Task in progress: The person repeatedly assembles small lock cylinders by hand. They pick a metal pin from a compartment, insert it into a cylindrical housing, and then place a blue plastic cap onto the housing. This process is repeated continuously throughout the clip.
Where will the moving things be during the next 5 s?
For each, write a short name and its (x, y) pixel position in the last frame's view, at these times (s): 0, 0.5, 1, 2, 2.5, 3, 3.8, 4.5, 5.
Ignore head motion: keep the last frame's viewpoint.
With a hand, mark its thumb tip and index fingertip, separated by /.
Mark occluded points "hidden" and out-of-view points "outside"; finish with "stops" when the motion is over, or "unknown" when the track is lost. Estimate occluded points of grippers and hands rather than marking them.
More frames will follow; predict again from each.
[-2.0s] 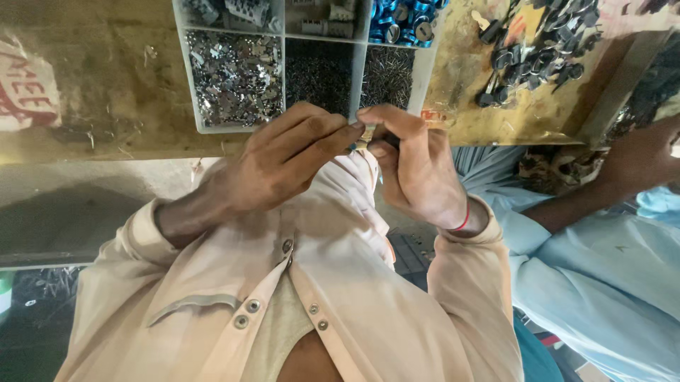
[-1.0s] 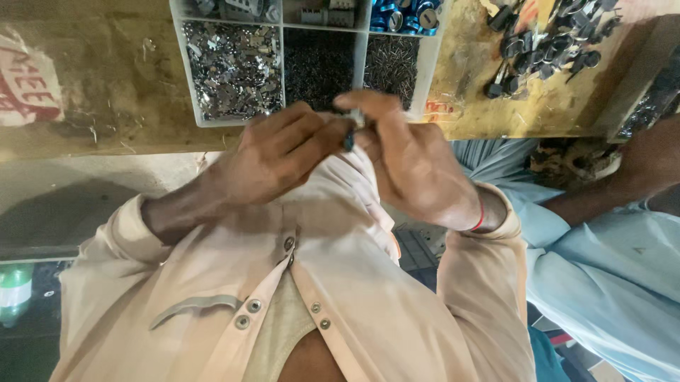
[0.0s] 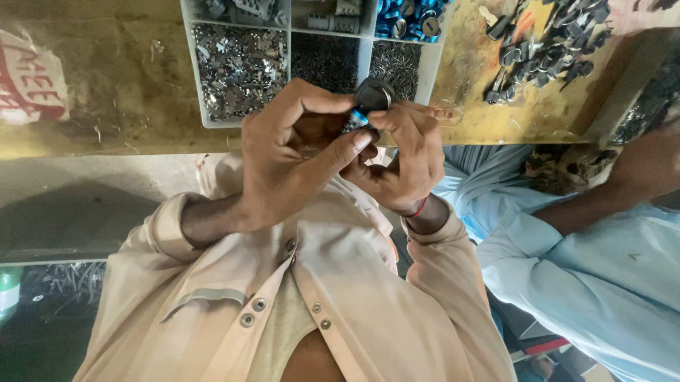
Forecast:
lock cylinder with blue cap: (356, 120) (363, 129) (394, 96) (474, 12) stops
black-headed keys on ring: (373, 97) (382, 106) (408, 89) (467, 50) stops
small metal plate with pin: hidden hidden hidden (339, 126) (344, 121) (341, 130) (347, 124) (352, 122) (347, 133)
left hand: (358, 137)/(346, 108) (360, 140)/(362, 112) (307, 102)/(308, 67) (316, 122)/(323, 107) (335, 128)/(338, 108) (332, 133)/(335, 123) (338, 131)/(341, 119) (342, 127)/(343, 116) (340, 137)/(342, 135)
right hand: (357, 132)/(385, 117) (358, 146)/(424, 118) (461, 76)/(480, 37) (352, 126)/(348, 119) (352, 130)/(356, 119) (350, 128)/(360, 101) (400, 106)/(403, 98) (352, 128)/(365, 116) (342, 139)/(356, 120)

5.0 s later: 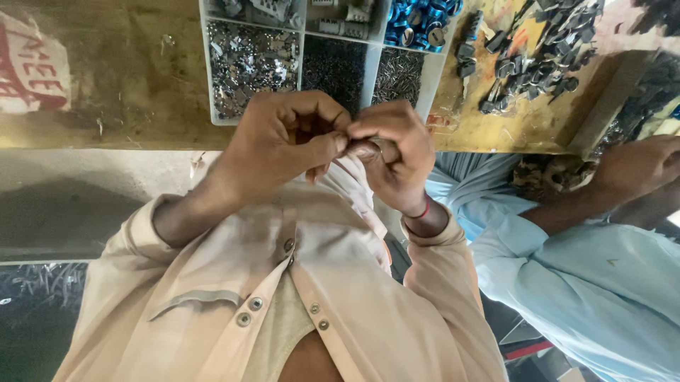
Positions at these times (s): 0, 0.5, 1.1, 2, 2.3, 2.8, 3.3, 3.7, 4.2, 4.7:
grey lock cylinder housing: hidden outside (351, 128) (352, 124) (351, 124) (347, 136) (349, 118) (359, 126) (346, 110) (346, 121)
blue lock cap: hidden hidden hidden hidden hidden (438, 22) (396, 103) (369, 113) (365, 99) (351, 106)
small metal plate with pin: (347, 137) (334, 124) (341, 126) hidden hidden hidden hidden hidden hidden hidden
left hand: (340, 140)/(343, 138) (328, 126)/(333, 121) (337, 129)/(328, 126) (335, 122)/(318, 121) (350, 137)/(344, 117) (332, 135)/(343, 125) (337, 137)/(346, 123) (341, 144)/(347, 136) (326, 134)/(330, 122) (335, 112)/(310, 71)
right hand: (342, 143)/(358, 124) (359, 6)/outside (356, 131)/(360, 109) (358, 123)/(357, 111) (344, 124)/(360, 108) (437, 33)/(436, 24) (404, 103)/(392, 88) (379, 117)/(389, 107) (380, 93)/(389, 81) (351, 119)/(358, 98)

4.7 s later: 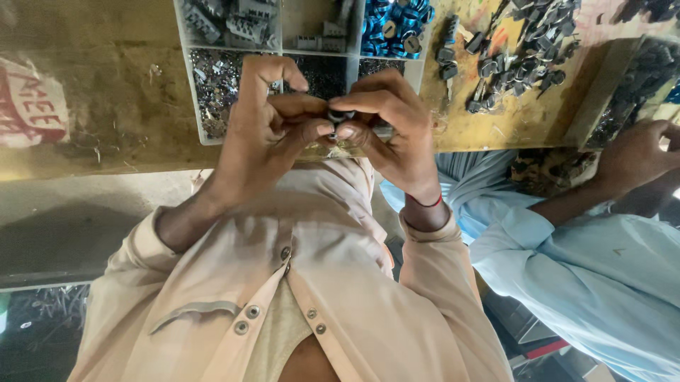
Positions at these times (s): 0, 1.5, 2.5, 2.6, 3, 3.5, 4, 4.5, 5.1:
small metal plate with pin: hidden hidden (324, 131) (324, 134) (323, 133) (338, 126) (334, 127) (332, 125) (340, 130)
left hand: (325, 122)/(297, 85) (289, 116)/(294, 105) (311, 133)/(309, 112) (307, 130)/(311, 119) (315, 137)/(320, 130) (327, 130)/(331, 122) (325, 132)/(330, 120) (324, 128)/(330, 125) (331, 132)/(334, 128)
right hand: (341, 128)/(346, 107) (337, 118)/(334, 115) (333, 134)/(337, 131) (332, 134)/(337, 128) (332, 134)/(342, 125) (352, 123)/(354, 111) (345, 127)/(349, 114) (343, 124)/(350, 114) (350, 121)/(354, 119)

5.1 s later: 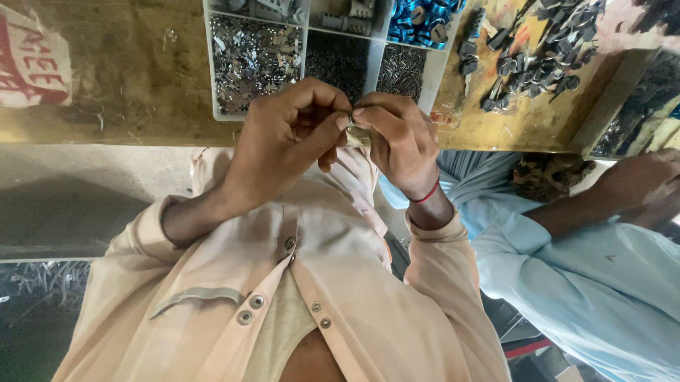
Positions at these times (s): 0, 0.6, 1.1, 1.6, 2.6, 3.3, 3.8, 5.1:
small metal plate with pin: (352, 119) (348, 117) (347, 116) (344, 125) (359, 125) (357, 128) (356, 121) (336, 120)
right hand: (361, 111)/(367, 108) (350, 118)/(358, 110) (355, 120)/(365, 103) (391, 98)/(395, 92) (367, 129)/(373, 124) (362, 132)/(371, 124) (368, 123)/(368, 121) outside

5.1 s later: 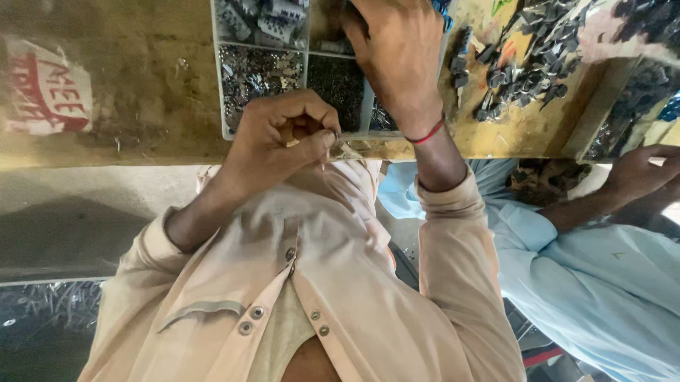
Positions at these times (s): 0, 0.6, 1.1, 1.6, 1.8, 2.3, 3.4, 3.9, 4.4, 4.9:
black-headed keys on ring: (459, 73) (459, 73) (459, 73) (459, 73) (459, 73) (459, 73) (470, 90) (353, 113) hidden hidden
grey lock cylinder housing: hidden (355, 129) (349, 131) (349, 143) (361, 154) (356, 137) (339, 139) (336, 137) hidden hidden
blue lock cap: hidden hidden hidden hidden hidden (377, 135) (350, 141) (343, 135) hidden hidden
left hand: (333, 136)/(333, 133) (337, 131)/(331, 131) (341, 128)/(335, 125) (343, 157)/(351, 136) (351, 162)/(360, 152) (342, 156)/(347, 145) (340, 143)/(350, 124) (338, 142)/(338, 115) (282, 118)/(272, 113) (268, 116)/(260, 105)
right hand: (349, 9)/(356, 1) (373, 124)/(350, 109) (368, 135)/(350, 118) (428, 57)/(438, 53) (444, 49)/(448, 46) (390, 131)/(380, 125) (465, 85)/(483, 70) (344, 169)/(376, 132) (501, 109)/(512, 86) (337, 110)/(340, 102)

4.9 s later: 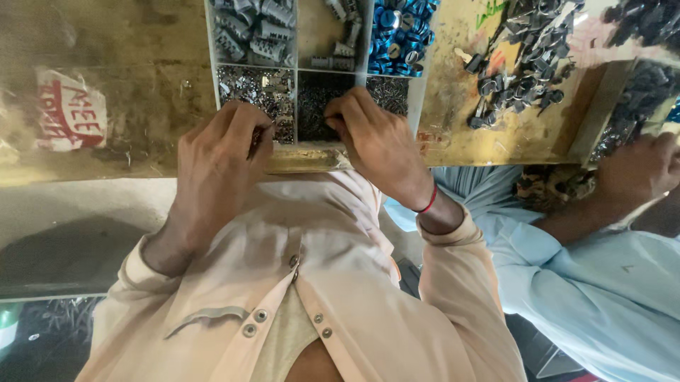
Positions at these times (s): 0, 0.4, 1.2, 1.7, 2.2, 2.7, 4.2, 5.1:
small metal plate with pin: hidden hidden (339, 135) (343, 141) (347, 144) (344, 153) (358, 152) (343, 146)
left hand: (270, 131)/(262, 122) (272, 133)/(275, 119) (330, 139)/(330, 126) (332, 145)/(332, 135) (339, 147)/(341, 149) (335, 156)/(339, 152) (343, 155)/(346, 143) (335, 148)/(337, 145)
right hand: (336, 124)/(339, 116) (349, 119)/(347, 119) (344, 130)/(347, 125) (350, 135)/(358, 129) (358, 142)/(348, 126) (359, 147)/(357, 133) (362, 157)/(367, 151) (361, 33)/(375, 38)

